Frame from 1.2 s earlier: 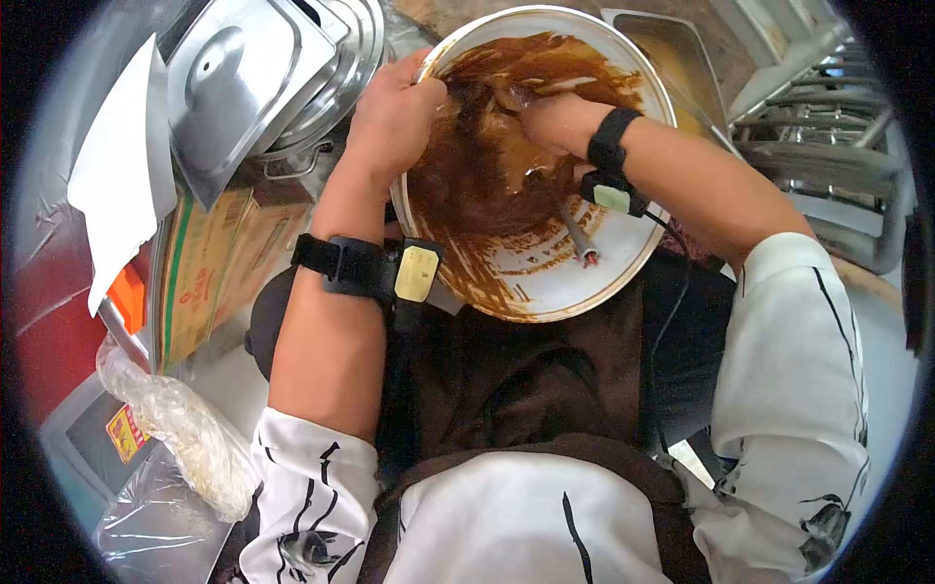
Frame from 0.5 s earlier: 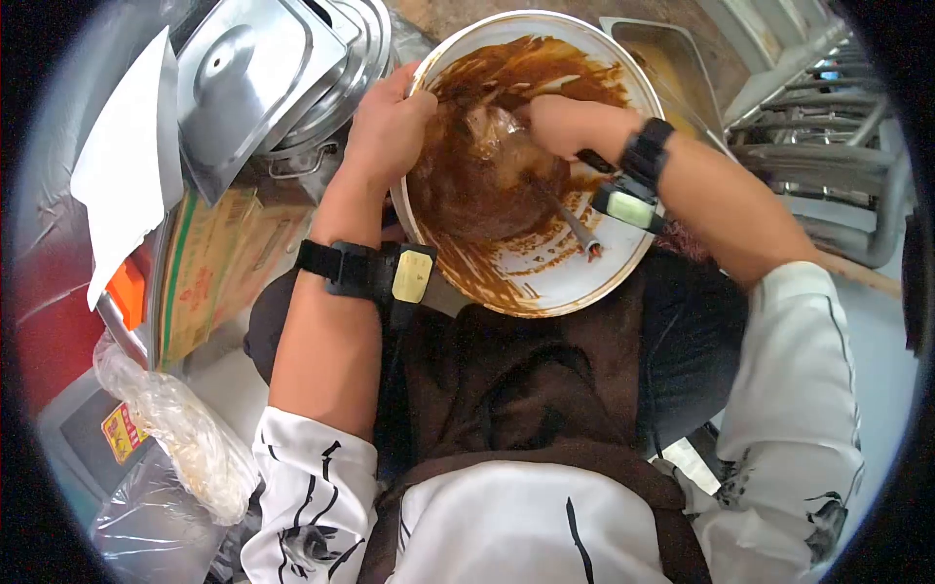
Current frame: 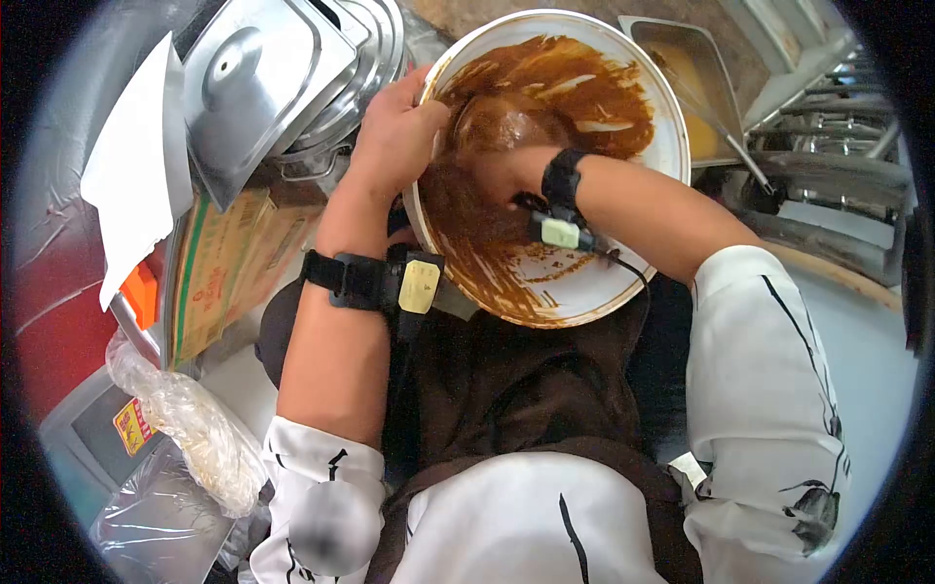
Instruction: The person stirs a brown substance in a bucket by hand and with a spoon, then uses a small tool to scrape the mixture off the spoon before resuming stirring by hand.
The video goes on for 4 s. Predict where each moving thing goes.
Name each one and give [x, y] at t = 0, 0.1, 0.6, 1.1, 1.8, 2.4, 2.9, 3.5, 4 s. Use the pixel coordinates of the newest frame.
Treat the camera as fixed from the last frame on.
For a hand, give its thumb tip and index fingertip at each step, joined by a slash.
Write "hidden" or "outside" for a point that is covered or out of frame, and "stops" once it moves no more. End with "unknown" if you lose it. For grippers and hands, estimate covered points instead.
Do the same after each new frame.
white bucket of brown paste: [546, 168] [547, 168] [547, 166] [525, 158] [546, 157] [571, 145] [570, 137] stops
black-handled metal ladle: [470, 166] [478, 188] [542, 169] [558, 173] [565, 171] [563, 175] [556, 154] [556, 145] [513, 147]
left hand: [437, 107]/[450, 76] [436, 110]/[449, 80] [443, 72]/[444, 76] [372, 78]/[371, 95] [396, 72]/[416, 91] [463, 24]/[462, 48] [468, 24]/[463, 40] [460, 19]/[462, 43] [479, 15]/[473, 46]
right hand: [483, 195]/[475, 190] [493, 218]/[488, 216] [599, 188]/[560, 161] [577, 199]/[572, 195] [585, 193]/[589, 202] [581, 178]/[581, 188] [565, 155]/[565, 167] [575, 164]/[582, 177] [546, 155]/[545, 154]

